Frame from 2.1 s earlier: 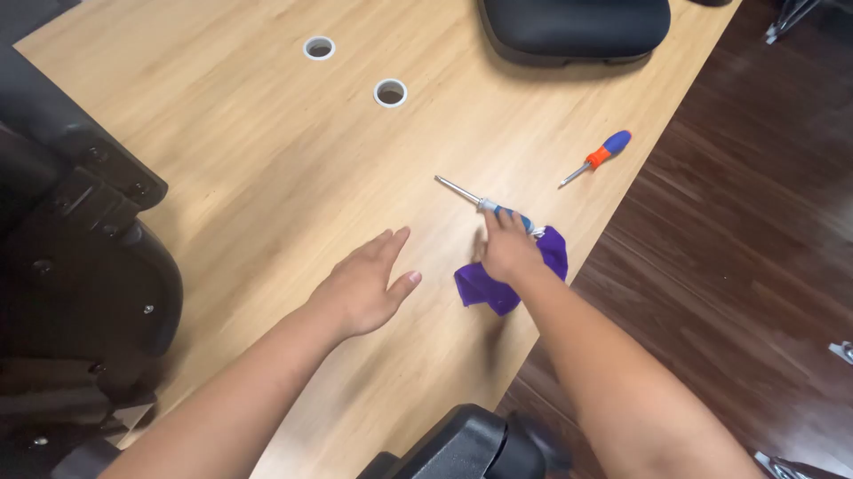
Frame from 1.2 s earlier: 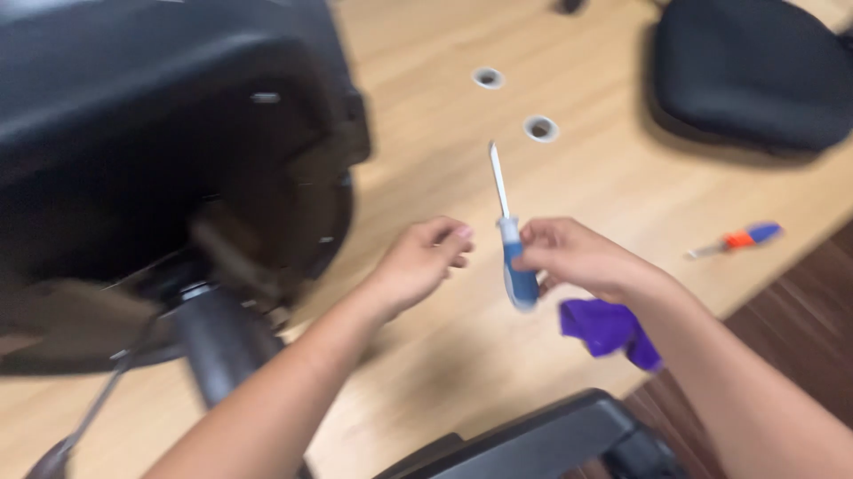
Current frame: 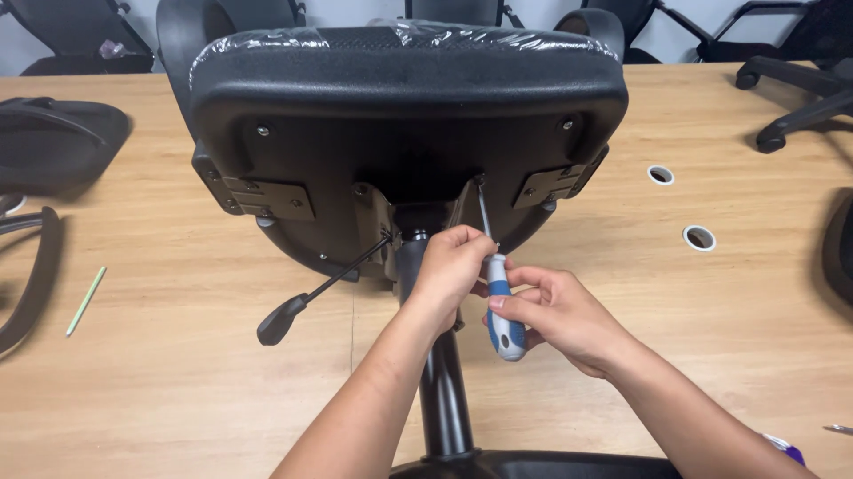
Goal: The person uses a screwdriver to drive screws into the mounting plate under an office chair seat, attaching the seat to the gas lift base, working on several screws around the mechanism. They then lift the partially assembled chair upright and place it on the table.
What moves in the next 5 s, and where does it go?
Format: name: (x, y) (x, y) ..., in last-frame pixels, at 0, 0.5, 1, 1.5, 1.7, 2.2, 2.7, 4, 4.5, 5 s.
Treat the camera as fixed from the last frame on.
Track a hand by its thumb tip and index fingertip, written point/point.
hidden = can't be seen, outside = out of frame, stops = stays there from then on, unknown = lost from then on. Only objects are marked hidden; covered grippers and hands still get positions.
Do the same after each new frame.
blue and gray screwdriver: (498, 286) (503, 285) (509, 275) (506, 281) (507, 284) (504, 282) (502, 287) (508, 287) (525, 279) (512, 288)
left hand: (491, 241)/(495, 248) (493, 241)/(498, 245) (495, 231)/(502, 236) (487, 226)/(499, 220) (488, 227)/(498, 224) (490, 218)/(497, 219) (489, 218)/(492, 221) (488, 219)/(501, 223) (496, 213)/(512, 230) (494, 219)/(501, 229)
right hand: (494, 299)/(488, 293) (500, 295)/(492, 295) (512, 279)/(498, 283) (516, 287)/(489, 283) (501, 297)/(504, 301) (500, 303)/(496, 296) (512, 298)/(490, 289) (497, 312)/(500, 307) (531, 276)/(503, 284) (492, 296)/(497, 297)

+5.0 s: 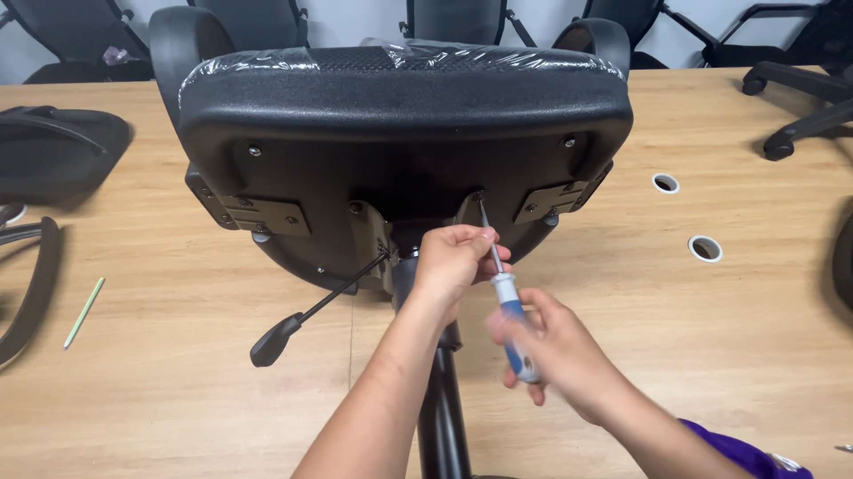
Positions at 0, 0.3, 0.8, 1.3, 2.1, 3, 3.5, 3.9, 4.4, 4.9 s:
blue and gray screwdriver: (509, 302) (517, 298) (513, 301) (514, 300) (510, 300) (509, 295) (513, 290) (445, 315) (345, 317) (344, 315)
left hand: (491, 231)/(498, 241) (492, 226)/(498, 234) (495, 229)/(497, 236) (498, 227)/(493, 232) (495, 228)/(495, 234) (491, 224)/(495, 237) (491, 222)/(494, 234) (437, 231)/(436, 245) (352, 237)/(353, 253) (352, 232)/(356, 242)
right hand: (486, 313)/(493, 312) (517, 294)/(488, 299) (492, 319)/(504, 306) (494, 329)/(517, 294) (481, 335)/(496, 314) (496, 327)/(496, 305) (504, 325)/(492, 304) (422, 354)/(432, 357) (311, 351)/(329, 357) (319, 346)/(335, 356)

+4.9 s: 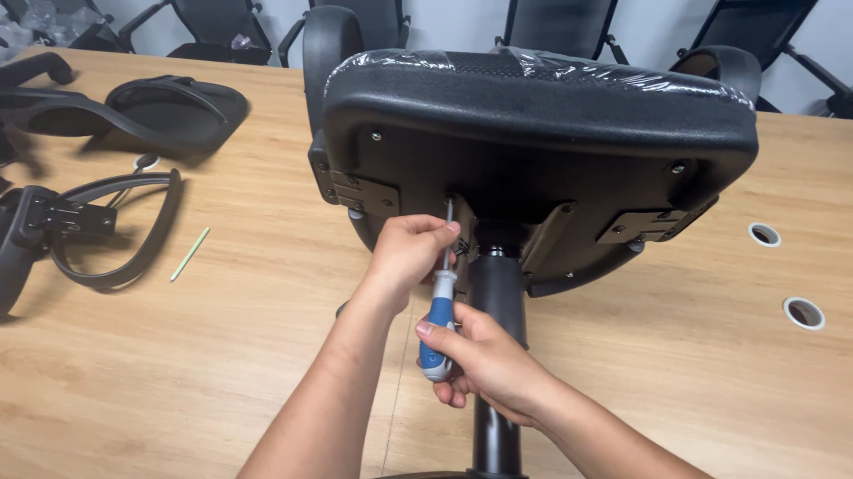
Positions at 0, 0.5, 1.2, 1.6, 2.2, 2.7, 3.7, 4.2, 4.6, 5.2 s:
blue and gray screwdriver: (441, 301) (434, 306) (425, 303) stops
left hand: (457, 225)/(458, 235) (455, 231)/(454, 240) (437, 227)/(452, 234) (447, 223)/(451, 228) (436, 233)/(448, 234) (445, 222)/(445, 229) (448, 219)/(443, 221) (444, 214)/(447, 223) (450, 213)/(446, 218) (449, 215)/(444, 217)
right hand: (421, 325)/(429, 337) (418, 326)/(428, 330) (400, 327)/(403, 322) (410, 334)/(417, 328) (414, 323)/(403, 321) (411, 322)/(409, 323) (399, 338)/(418, 334) (407, 323)/(408, 329) (407, 322)/(408, 322) (410, 330)/(420, 333)

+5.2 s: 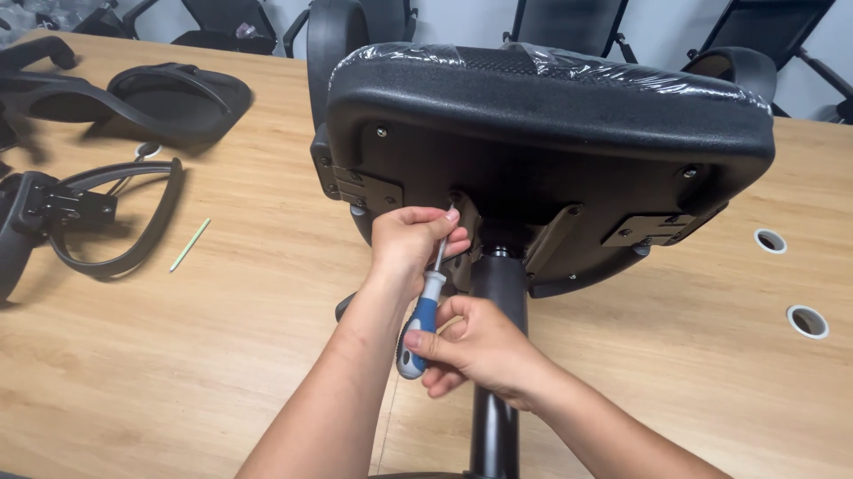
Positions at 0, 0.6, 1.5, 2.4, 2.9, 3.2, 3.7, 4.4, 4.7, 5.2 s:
blue and gray screwdriver: (428, 299) (450, 298) (432, 294) (431, 289) (438, 296) (452, 294) (450, 297) (464, 287) (463, 298) (450, 291)
left hand: (453, 212)/(448, 213) (458, 225)/(474, 238) (462, 221)/(455, 230) (450, 212)/(456, 222) (452, 213)/(454, 217) (452, 219)/(465, 228) (454, 217)/(456, 225) stops
right hand: (413, 329)/(422, 332) (440, 315)/(416, 310) (422, 324)/(422, 329) (430, 302)/(412, 310) (417, 317)/(417, 325) (450, 307)/(422, 301) (417, 336)/(427, 333) (445, 328)/(441, 304) (425, 337)/(451, 312) (416, 333)/(427, 311)

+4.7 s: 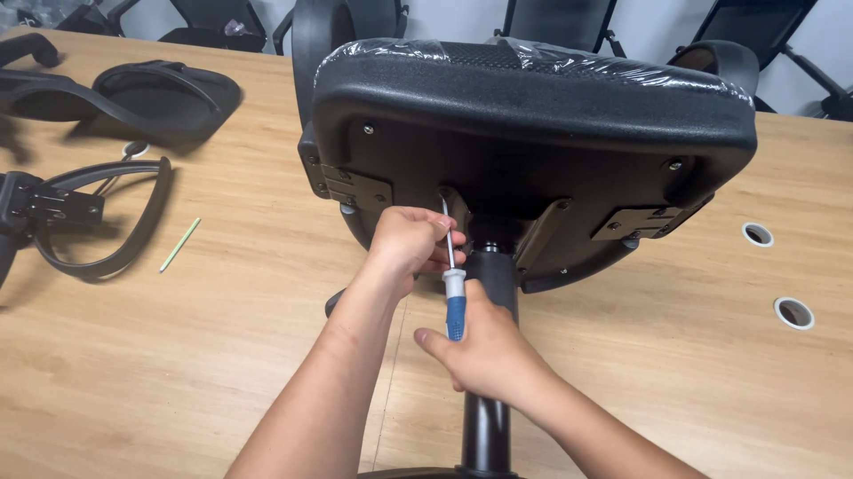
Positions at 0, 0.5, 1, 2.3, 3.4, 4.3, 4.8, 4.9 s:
blue and gray screwdriver: (456, 297) (442, 289) (426, 285) (443, 295) (428, 292) (434, 300) stops
left hand: (440, 226)/(450, 224) (449, 214)/(450, 219) (446, 212)/(443, 225) (451, 211)/(457, 223) (451, 224)/(446, 227) (438, 241)/(449, 240) (444, 237)/(447, 237) (444, 237)/(448, 238)
right hand: (417, 335)/(443, 310) (408, 331)/(419, 309) (405, 315)/(398, 322) (405, 326)/(418, 328) (402, 308)/(398, 312) (402, 326)/(408, 328) (399, 310)/(402, 316) (397, 315)/(409, 317)

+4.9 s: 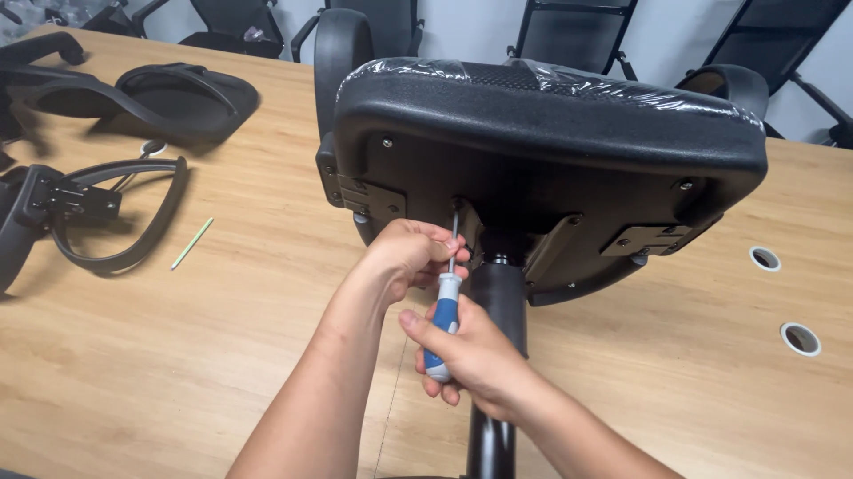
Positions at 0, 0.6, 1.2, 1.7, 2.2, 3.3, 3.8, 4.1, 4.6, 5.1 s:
blue and gray screwdriver: (446, 302) (466, 306) (559, 349) (553, 360) (552, 359) (548, 363) (559, 380) (552, 387) (559, 385) (561, 390)
left hand: (457, 242)/(461, 243) (473, 246)/(472, 249) (555, 281)/(554, 286) (465, 278)/(462, 279) (496, 319)/(495, 326) (543, 293)/(546, 277) (552, 368)/(559, 359) (550, 368)/(553, 360) (549, 373)/(557, 360) (559, 371)/(563, 354)
right hand: (412, 316)/(422, 318) (428, 329)/(449, 322) (534, 380)/(544, 361) (543, 381)/(549, 374) (540, 381)/(545, 378) (547, 374)/(546, 365) (550, 369)/(552, 371) (557, 368)/(541, 366) (539, 373)/(544, 377) (540, 386)/(552, 381)

